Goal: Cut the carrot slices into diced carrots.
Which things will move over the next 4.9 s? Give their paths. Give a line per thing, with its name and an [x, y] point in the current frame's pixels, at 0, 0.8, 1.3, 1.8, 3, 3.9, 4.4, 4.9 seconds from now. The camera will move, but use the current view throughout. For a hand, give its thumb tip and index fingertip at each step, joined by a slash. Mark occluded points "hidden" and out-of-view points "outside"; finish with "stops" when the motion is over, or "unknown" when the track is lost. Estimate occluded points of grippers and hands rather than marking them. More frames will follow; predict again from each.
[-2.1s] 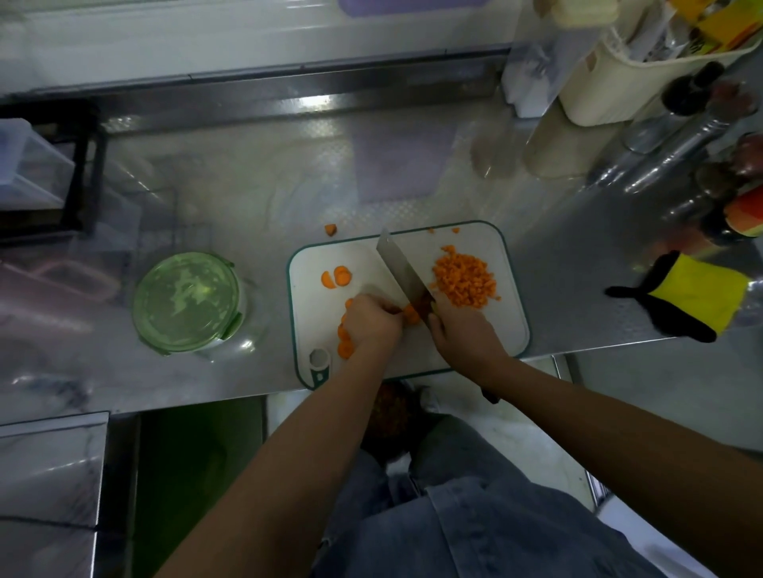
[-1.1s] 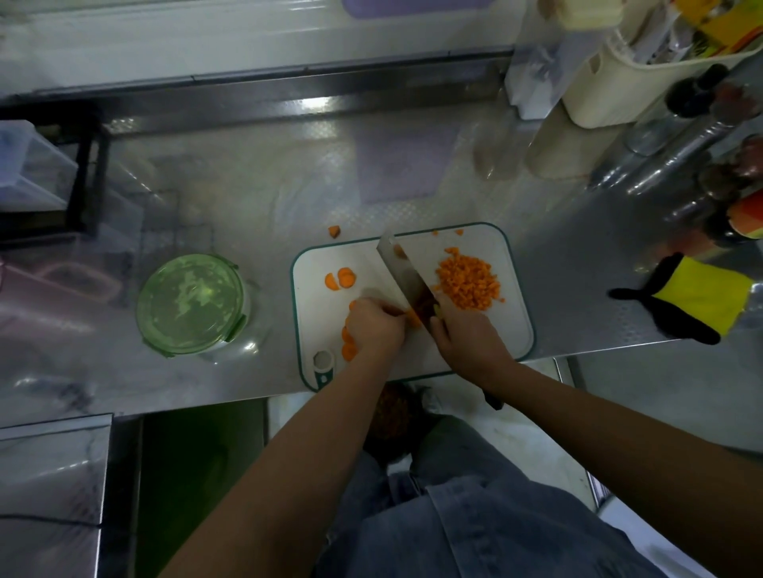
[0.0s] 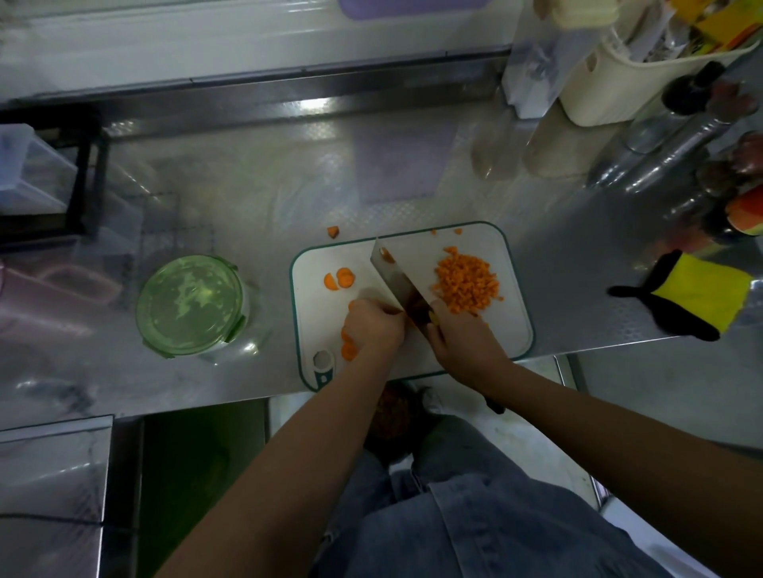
cleaver with black handle: [415, 305] [409, 308] [443, 295] [455, 295] [422, 292] [420, 294] [416, 302] [417, 294]
stack of carrot slices: [407, 321] [416, 302] [416, 305] [416, 308] [408, 309] stops
left hand: [405, 308]/[397, 317] [402, 309]/[397, 318] [401, 304]/[399, 304] [408, 312]/[415, 298] [396, 311]/[400, 307] [397, 311]/[397, 307] [398, 309]/[396, 312] [397, 306]/[394, 306]
right hand: [428, 320]/[428, 305] [425, 335]/[420, 294] [455, 313]/[465, 324] [461, 312]/[468, 322] [432, 313]/[432, 294] [431, 317]/[433, 305] [428, 324]/[431, 319] [428, 316]/[429, 305]

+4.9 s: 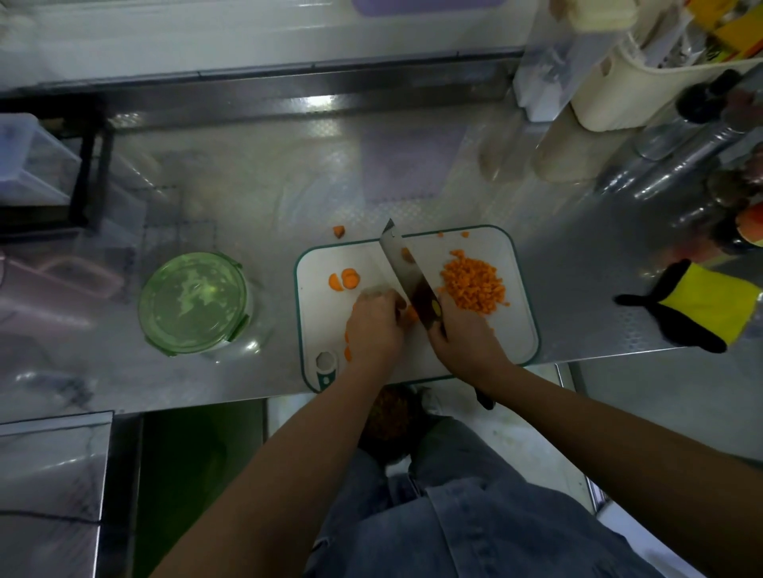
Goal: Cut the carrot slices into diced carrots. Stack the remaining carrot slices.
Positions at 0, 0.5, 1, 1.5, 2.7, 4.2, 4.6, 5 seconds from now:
cleaver with black handle: [423, 298] [420, 301] [419, 301] [421, 304] [427, 305] [381, 324] [385, 311] [448, 290]
left hand: [402, 309]/[399, 309] [401, 310]/[400, 309] [399, 308]/[399, 309] [402, 307]/[403, 309] [388, 314]/[387, 308] [355, 297]/[362, 320] [353, 280]/[362, 306] [428, 254]/[438, 275]
right hand: [434, 320]/[434, 309] [431, 323]/[433, 316] [431, 323]/[432, 314] [429, 326]/[435, 324] [434, 325]/[434, 302] [396, 313]/[394, 304] [432, 287]/[431, 286] [457, 304]/[459, 285]

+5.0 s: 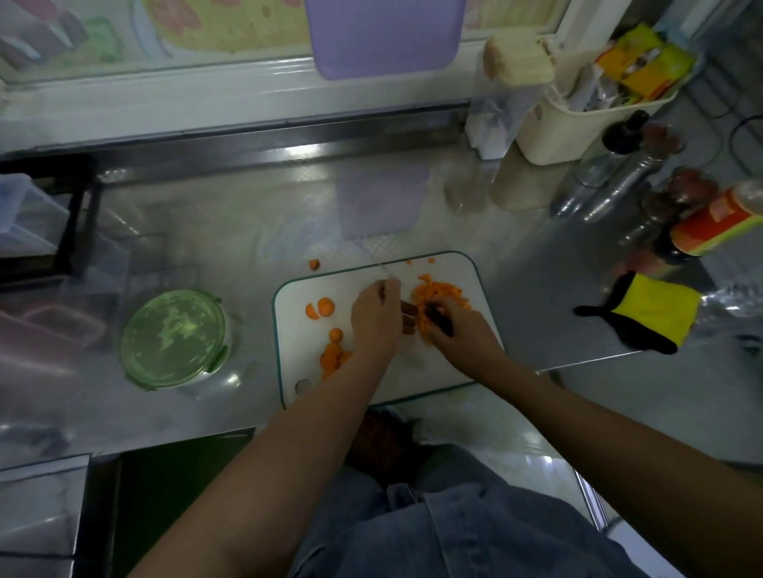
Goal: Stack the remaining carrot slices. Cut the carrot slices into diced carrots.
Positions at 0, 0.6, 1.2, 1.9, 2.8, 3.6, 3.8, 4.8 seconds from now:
cleaver with black handle: [415, 310] [472, 294] [472, 297] [470, 291] [441, 318] [413, 321] [412, 315] [400, 320]
carrot strips: hidden hidden hidden [399, 302] [380, 321] [389, 326] stops
left hand: [393, 278]/[404, 297] [422, 326]/[411, 323] [426, 323]/[410, 323] [402, 300]/[399, 311] [382, 317]/[375, 327] [392, 324]/[380, 321] [390, 324]/[385, 323] [378, 333]/[379, 330]
right hand: [424, 323]/[426, 305] [480, 316]/[477, 322] [481, 317]/[480, 323] [476, 310]/[476, 318] [451, 336]/[455, 340] [420, 338]/[421, 319] [424, 331]/[422, 315] [412, 333]/[409, 318]

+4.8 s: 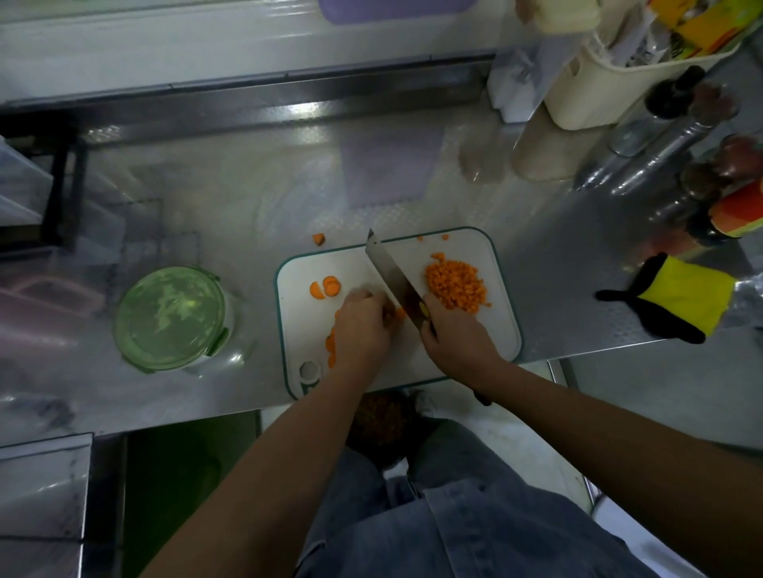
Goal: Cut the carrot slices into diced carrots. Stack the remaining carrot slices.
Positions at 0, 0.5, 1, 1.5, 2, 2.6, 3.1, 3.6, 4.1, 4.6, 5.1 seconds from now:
cleaver with black handle: [411, 304] [409, 293] [401, 301] [403, 299] [399, 302] [398, 314] [417, 310] [414, 297] [411, 314] [406, 323] [391, 333]
left hand: [387, 315]/[388, 312] [391, 315]/[387, 313] [388, 314]/[387, 313] [388, 315]/[387, 314] [390, 313]/[386, 315] [372, 320]/[373, 307] [377, 323]/[374, 317] [408, 285]/[415, 295] [386, 292]/[398, 306] [387, 291]/[394, 316] [375, 302]/[366, 323]
right hand: [424, 318]/[420, 302] [419, 308]/[419, 293] [413, 322]/[411, 306] [415, 317]/[415, 303] [412, 321]/[410, 306] [408, 334]/[410, 322] [425, 324]/[428, 320] [427, 336]/[415, 291] [436, 309]/[426, 281] [432, 311]/[425, 294] [412, 273]/[414, 253]

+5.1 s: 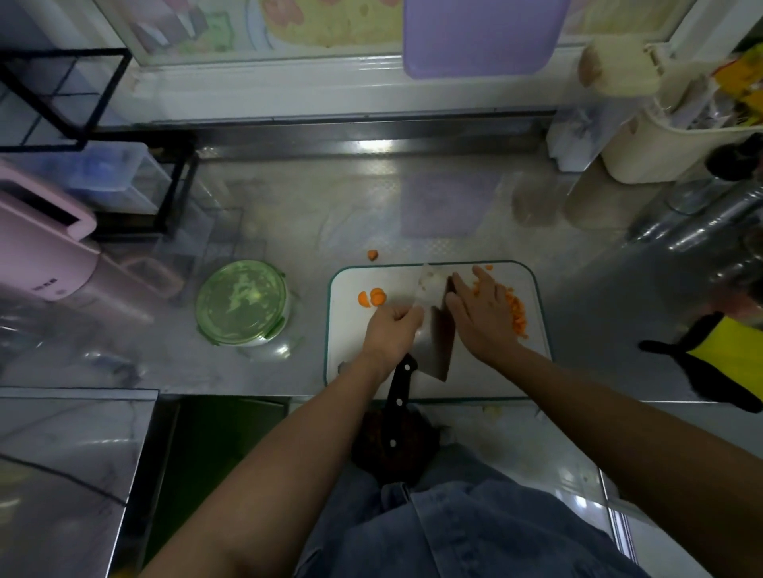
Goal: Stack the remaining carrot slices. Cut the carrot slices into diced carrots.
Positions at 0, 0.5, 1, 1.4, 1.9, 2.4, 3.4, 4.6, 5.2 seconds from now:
cleaver with black handle: [427, 343] [414, 323] [432, 318] [433, 323] [435, 322] [439, 321] [459, 324] [454, 319] [447, 322]
stack of carrot slices: [371, 362] [372, 362] [372, 363] [374, 365] [383, 359] [390, 347] [441, 331] stops
left hand: [416, 313]/[406, 329] [395, 304]/[394, 324] [373, 350]/[372, 342] [378, 360]/[368, 354] [390, 358]/[382, 345] [396, 353]/[386, 336] [440, 326]/[433, 328] stops
right hand: [454, 293]/[458, 277] [418, 310]/[437, 325] [434, 330]/[442, 338] [438, 338]/[443, 331] [441, 339]/[444, 333] [446, 337]/[450, 338] [466, 340]/[467, 310] [463, 334]/[463, 311] [457, 343]/[460, 337]

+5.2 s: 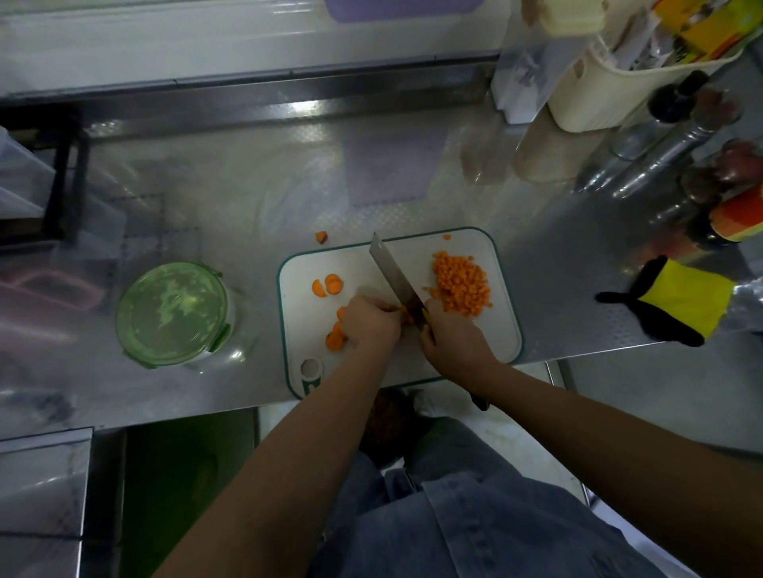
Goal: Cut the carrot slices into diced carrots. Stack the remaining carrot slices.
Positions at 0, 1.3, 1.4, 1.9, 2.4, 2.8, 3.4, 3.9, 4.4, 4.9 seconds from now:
cleaver with black handle: [411, 303] [412, 305] [414, 304] [427, 297] [400, 307] [386, 318] [381, 298] [444, 283] [430, 298] [430, 295]
stack of carrot slices: [407, 317] [404, 318] [405, 318] [409, 312] [409, 296] [398, 321] [410, 320] [410, 317] [408, 316] [403, 314]
left hand: [407, 302]/[397, 307] [398, 308]/[396, 315] [400, 307]/[398, 314] [393, 286]/[394, 311] [384, 284]/[387, 294] [371, 294]/[374, 309] [362, 276]/[361, 289] [405, 320]/[413, 288] [403, 307]/[403, 299] [405, 307]/[397, 309]
right hand: [424, 323]/[426, 317] [425, 322]/[434, 315] [426, 319]/[432, 310] [435, 316]/[440, 294] [424, 299]/[425, 297] [400, 305]/[398, 300] [400, 290]/[404, 283] [450, 306]/[448, 289] [439, 321]/[437, 299] [436, 313]/[438, 295]

